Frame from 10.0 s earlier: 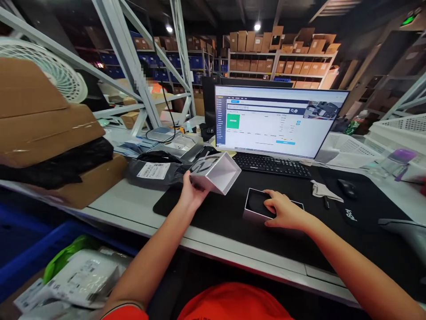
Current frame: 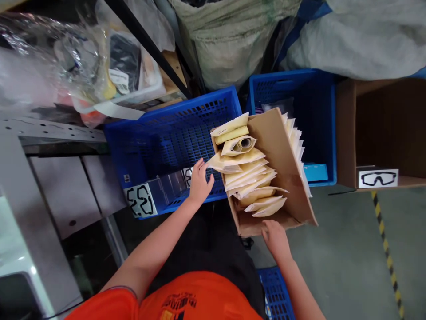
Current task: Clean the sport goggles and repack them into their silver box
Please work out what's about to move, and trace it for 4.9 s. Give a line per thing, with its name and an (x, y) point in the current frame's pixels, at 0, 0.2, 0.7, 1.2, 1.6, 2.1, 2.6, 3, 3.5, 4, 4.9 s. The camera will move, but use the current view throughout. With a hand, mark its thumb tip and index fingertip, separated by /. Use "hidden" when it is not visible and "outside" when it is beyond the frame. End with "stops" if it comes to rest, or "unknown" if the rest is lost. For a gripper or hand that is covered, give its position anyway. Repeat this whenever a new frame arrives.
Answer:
cardboard box of yellow envelopes: (263, 173) (259, 163) stops
yellow padded envelope: (224, 164) (232, 165) (230, 166) (227, 162) (241, 161) (237, 153) (234, 153) (236, 156) (250, 155) stops
yellow padded envelope holding labels: hidden hidden hidden hidden hidden hidden (233, 171) (233, 171) (224, 166) (226, 169) (232, 175)
left hand: (212, 175)/(210, 164) (221, 163)/(221, 158) (228, 154)/(234, 145) (218, 154)/(219, 158) (219, 169)/(222, 170) (220, 149)/(221, 149) (220, 146)/(220, 148) (219, 150)/(219, 152) (232, 174)/(234, 173) (229, 175)/(230, 175) (213, 186)/(214, 186)
right hand: (266, 228)/(263, 223) (260, 229)/(258, 225) (257, 234)/(253, 231) (250, 214)/(246, 211) (239, 179)/(237, 173) (248, 161)/(253, 156) (237, 160)/(242, 149) (244, 158)/(246, 153) (243, 174)/(240, 171) (238, 175)/(236, 175) (252, 178)/(250, 178)

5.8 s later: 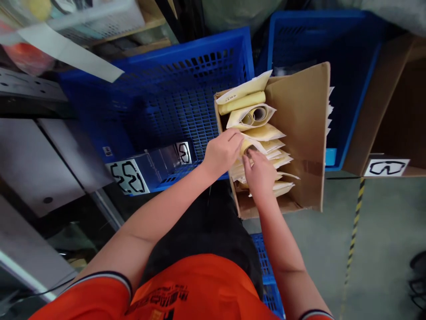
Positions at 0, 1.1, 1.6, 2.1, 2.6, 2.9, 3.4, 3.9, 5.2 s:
yellow padded envelope holding labels: (248, 148) (247, 152) (251, 153) (252, 155) (252, 157) (251, 156) (245, 152) (245, 144) (239, 156)
rolled yellow label sheet: hidden (258, 155) (261, 156) (261, 156) (261, 156) (255, 157) (246, 152) (254, 168) (263, 202)
left hand: (242, 140)/(243, 141) (236, 142)/(236, 142) (238, 137)/(239, 138) (249, 153)/(249, 139) (245, 145)/(246, 144) (244, 145)/(244, 145) (242, 140)/(240, 143) (237, 139)/(239, 138) (247, 197)/(244, 166)
right hand: (245, 155)/(246, 150) (247, 158)/(249, 159) (251, 168)/(242, 160) (248, 173)/(243, 165) (252, 179)/(243, 171) (256, 160)/(256, 153) (253, 146)/(249, 151) (254, 189)/(247, 186) (286, 212)/(281, 200)

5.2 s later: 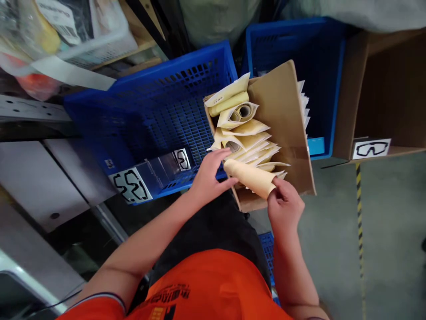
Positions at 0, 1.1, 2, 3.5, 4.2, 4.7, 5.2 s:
left hand: (239, 179)/(234, 153) (170, 289)/(184, 236) unknown
right hand: (276, 190)/(269, 179) outside unknown

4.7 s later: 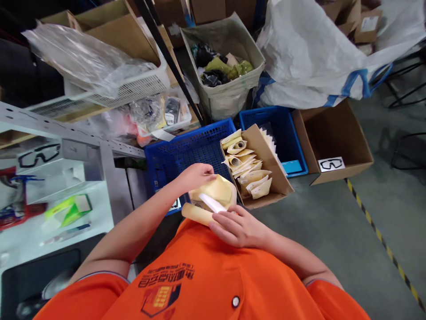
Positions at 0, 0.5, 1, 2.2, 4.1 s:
rolled yellow label sheet: (210, 202) (213, 207) (223, 204) (237, 163) hidden
small white barcode sticker: (213, 204) (254, 190) (282, 212) (247, 189) (200, 198)
left hand: (217, 176)/(211, 181) (220, 188)/(214, 192) (215, 214)/(221, 201) (231, 157)/(232, 156) (152, 220)/(155, 215)
right hand: (220, 226)/(211, 226) (243, 200)/(255, 194) (266, 189)/(264, 177) (244, 172)/(245, 168) (191, 184)/(197, 181)

